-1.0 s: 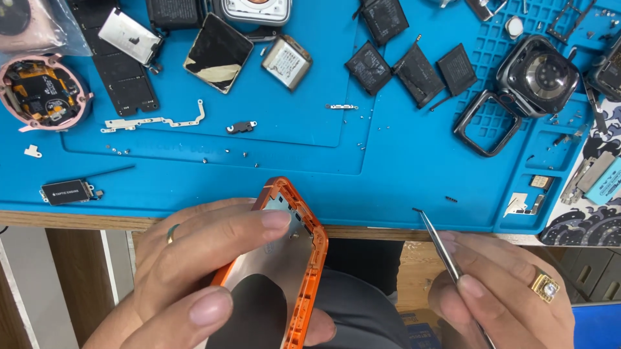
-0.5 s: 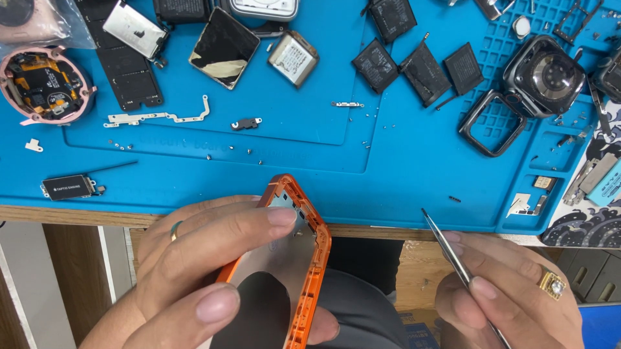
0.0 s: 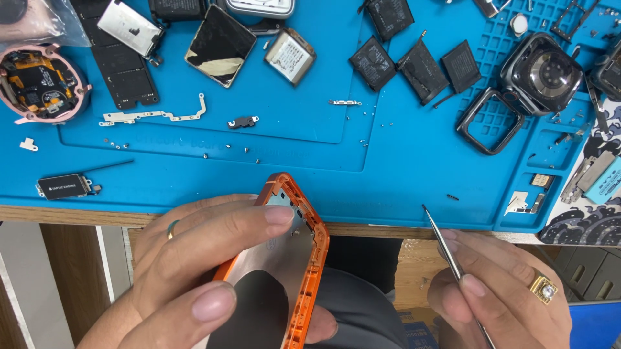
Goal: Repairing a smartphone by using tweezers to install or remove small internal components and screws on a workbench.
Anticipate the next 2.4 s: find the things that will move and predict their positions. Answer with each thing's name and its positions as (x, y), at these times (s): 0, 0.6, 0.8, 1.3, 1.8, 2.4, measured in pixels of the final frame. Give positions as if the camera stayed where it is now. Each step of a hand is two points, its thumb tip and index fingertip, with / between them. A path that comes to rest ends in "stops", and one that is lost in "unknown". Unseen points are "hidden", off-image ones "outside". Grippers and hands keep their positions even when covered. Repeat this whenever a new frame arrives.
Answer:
orange phone housing: (272, 269) (273, 269) (272, 269) (268, 270) (247, 290) (248, 266)
metal tweezers: (456, 271) (454, 272) (456, 272) (504, 279) (454, 264) (356, 227)
tiny black strip component: (425, 207) (426, 205) (427, 205) (437, 215) (378, 232) hidden
left hand: (329, 334)/(224, 279) (329, 344)/(228, 267) outside/(230, 266) outside/(230, 266) (300, 344)/(236, 293) (276, 327)/(244, 281)
right hand: (438, 288)/(467, 271) (429, 285)/(463, 269) (432, 280)/(466, 267) (528, 274)/(499, 259) (506, 272)/(475, 246) (346, 204)/(372, 202)

